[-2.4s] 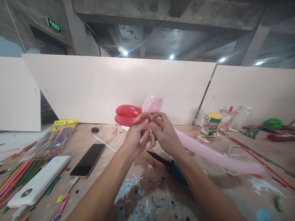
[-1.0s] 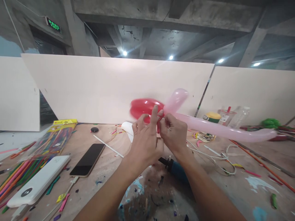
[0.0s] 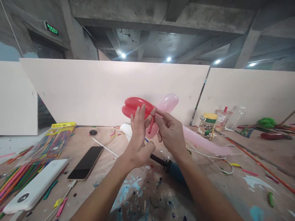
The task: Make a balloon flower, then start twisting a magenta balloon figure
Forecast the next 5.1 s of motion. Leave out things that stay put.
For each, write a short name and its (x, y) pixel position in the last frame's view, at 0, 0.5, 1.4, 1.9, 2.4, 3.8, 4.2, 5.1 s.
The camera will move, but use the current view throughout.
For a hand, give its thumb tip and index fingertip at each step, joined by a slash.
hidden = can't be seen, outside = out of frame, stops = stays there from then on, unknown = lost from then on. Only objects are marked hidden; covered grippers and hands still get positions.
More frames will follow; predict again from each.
red and pink balloon flower: (158, 110) (160, 112) (149, 113) (158, 112) (155, 114) (137, 118) (130, 120) (115, 135)
red-handled scissors: hidden hidden hidden hidden hidden (176, 153) (178, 154) (185, 143)
left hand: (153, 143)/(148, 106) (156, 145)/(151, 108) (149, 121)/(152, 120) (143, 120)/(144, 123) (141, 123)/(143, 128) (133, 117)/(133, 118) (125, 120)/(127, 119) (111, 129)/(113, 130)
right hand: (157, 117)/(151, 112) (168, 113)/(165, 117) (153, 122)/(152, 125) (158, 121)/(155, 121) (156, 124)/(153, 123) (157, 122)/(155, 121) (172, 147)/(171, 146) (186, 140)/(188, 145)

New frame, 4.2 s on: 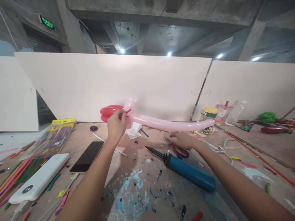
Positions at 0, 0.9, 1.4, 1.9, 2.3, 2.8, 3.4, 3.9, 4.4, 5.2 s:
red and pink balloon flower: (130, 115) (115, 130) (130, 138) (139, 138) (138, 139) (138, 139) (138, 139) (139, 139) (136, 143) (139, 145)
red-handled scissors: (177, 148) (184, 137) (189, 126) (153, 146) (151, 145) (149, 142) (149, 140) (150, 139) (181, 142) (160, 148)
left hand: (125, 114)/(127, 113) (110, 125)/(113, 125) (130, 132)/(133, 135) (138, 128)/(140, 131) (136, 127)/(138, 129) (136, 125)/(138, 127) (137, 126)/(138, 128) (137, 125)/(139, 126) (129, 128)/(131, 126) (138, 139)/(141, 140)
right hand: (171, 141)/(170, 141) (186, 134)/(187, 139) (179, 134)/(178, 131) (155, 148)/(160, 152) (153, 146)/(159, 150) (151, 142)/(158, 147) (150, 139)/(156, 144) (151, 139)/(158, 144) (180, 140)/(186, 144) (160, 146)/(166, 152)

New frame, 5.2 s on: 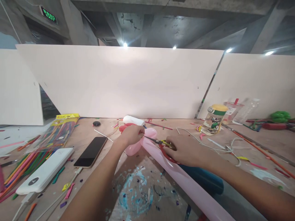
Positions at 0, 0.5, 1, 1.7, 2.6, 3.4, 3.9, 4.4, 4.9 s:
red and pink balloon flower: (142, 141) (142, 137) (136, 141) (137, 142) (148, 96) (94, 109) (120, 105) (119, 99) (95, 98)
red-handled scissors: (164, 145) (164, 139) (183, 142) hidden (191, 146) stops
left hand: (141, 135)/(144, 137) (138, 133)/(142, 134) (132, 131)/(136, 130) (137, 136)/(140, 135) (154, 111)/(146, 107) (101, 102)/(106, 104) (127, 108)/(129, 110) (137, 109)/(131, 109) (119, 99)/(112, 100)
right hand: (165, 143)/(171, 150) (166, 138)/(172, 142) (184, 143)/(187, 144) (153, 142)/(152, 127) (144, 102)/(152, 77) (152, 137)/(146, 137) (139, 130)/(128, 140) (134, 141)/(137, 145) (135, 130)/(137, 128)

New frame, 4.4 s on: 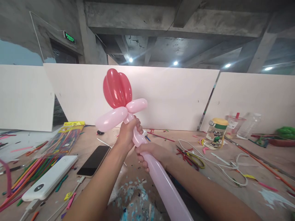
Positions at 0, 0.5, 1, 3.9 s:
red and pink balloon flower: (126, 112) (106, 111) (112, 117) (150, 135)
left hand: (141, 121)/(136, 121) (126, 112)/(121, 113) (125, 113)/(124, 116) (152, 145)/(152, 146)
right hand: (137, 152)/(140, 155) (139, 141)/(141, 139) (150, 124)/(149, 125) (156, 148)/(155, 144)

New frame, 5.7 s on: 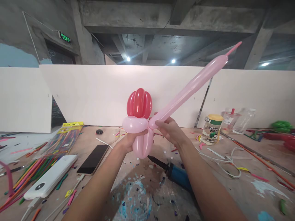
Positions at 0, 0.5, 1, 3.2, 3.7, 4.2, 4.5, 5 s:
red and pink balloon flower: (147, 125) (149, 127) (148, 128) (149, 128) (153, 124) (157, 128) (141, 124) (111, 121)
left hand: (149, 131)/(153, 130) (153, 138)/(156, 132) (148, 127)/(152, 130) (147, 133)/(156, 135) (153, 127)/(152, 125) (168, 141)/(163, 126) (151, 126)/(148, 126) (120, 116)/(113, 117)
right hand: (156, 122)/(155, 117) (156, 115)/(155, 112) (153, 120)/(147, 123) unknown

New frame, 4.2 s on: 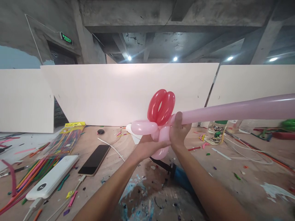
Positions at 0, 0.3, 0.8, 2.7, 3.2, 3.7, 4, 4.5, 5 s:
red and pink balloon flower: (159, 128) (141, 123) (111, 121) (151, 127) (152, 128) (152, 126) (151, 126) (152, 126) (148, 128)
left hand: (170, 142)/(164, 126) (152, 126)/(149, 126) (120, 115)/(114, 117) unknown
right hand: (180, 112)/(176, 118) (181, 108)/(177, 114) (156, 120)/(156, 124) (152, 129)/(154, 131) (157, 134)/(151, 127) (153, 123)/(149, 118) (156, 125)/(155, 124) (155, 123)/(152, 123) (160, 127)/(154, 131)

